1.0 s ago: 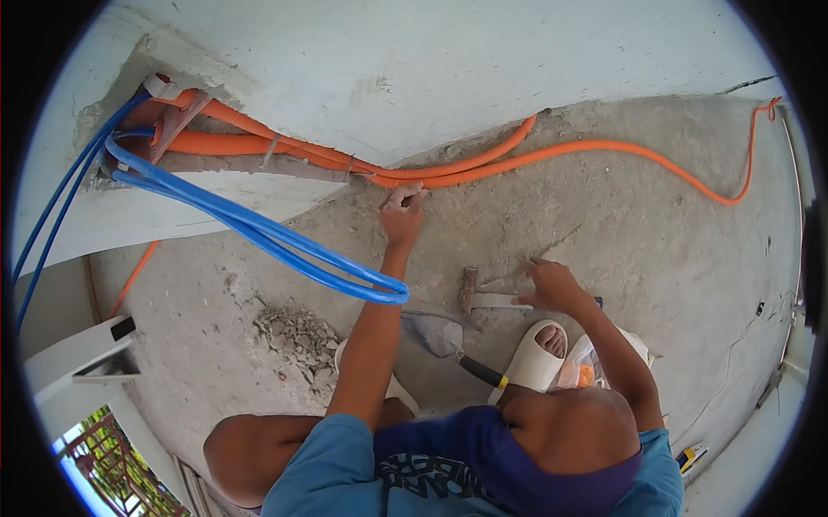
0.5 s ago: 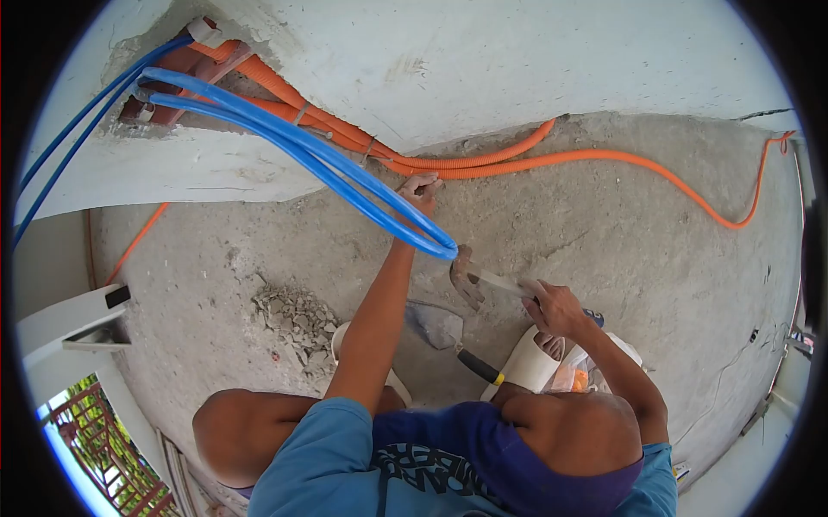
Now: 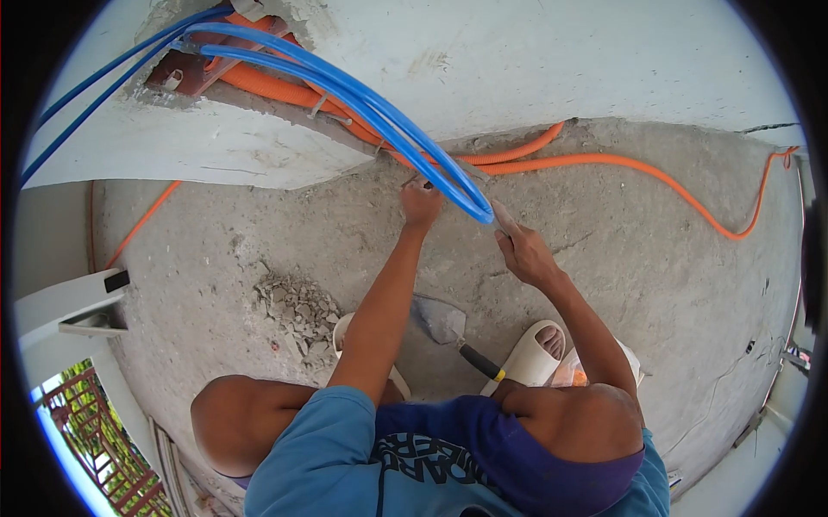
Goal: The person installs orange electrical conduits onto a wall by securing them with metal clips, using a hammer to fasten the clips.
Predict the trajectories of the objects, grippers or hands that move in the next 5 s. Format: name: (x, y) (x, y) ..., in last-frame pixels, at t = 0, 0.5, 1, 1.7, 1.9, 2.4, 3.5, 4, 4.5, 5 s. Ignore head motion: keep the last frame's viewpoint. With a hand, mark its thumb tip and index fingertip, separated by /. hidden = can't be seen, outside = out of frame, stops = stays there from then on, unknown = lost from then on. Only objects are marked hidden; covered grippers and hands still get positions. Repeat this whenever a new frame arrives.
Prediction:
claw hammer with blue and grey handle: (492, 209) (482, 197) (475, 198) (481, 194) (505, 214) (502, 215) (561, 228) (580, 269) (585, 274) (589, 286)
left hand: (438, 183)/(436, 178) (439, 175)/(437, 171) (443, 179)/(438, 175) (445, 170)/(441, 166) (447, 177)/(442, 175) (441, 179)/(439, 174) (432, 186)/(421, 171) (423, 180)/(405, 154) (424, 183)/(414, 161) (584, 282)/(595, 280)
right hand: (499, 236)/(497, 200) (501, 230)/(499, 196) (492, 233)/(491, 198) (498, 226)/(500, 197) (498, 251)/(507, 215) (492, 243)/(500, 207) (571, 269)/(580, 246) (596, 299)/(603, 289) (611, 304)/(616, 298) (644, 343)/(648, 339)

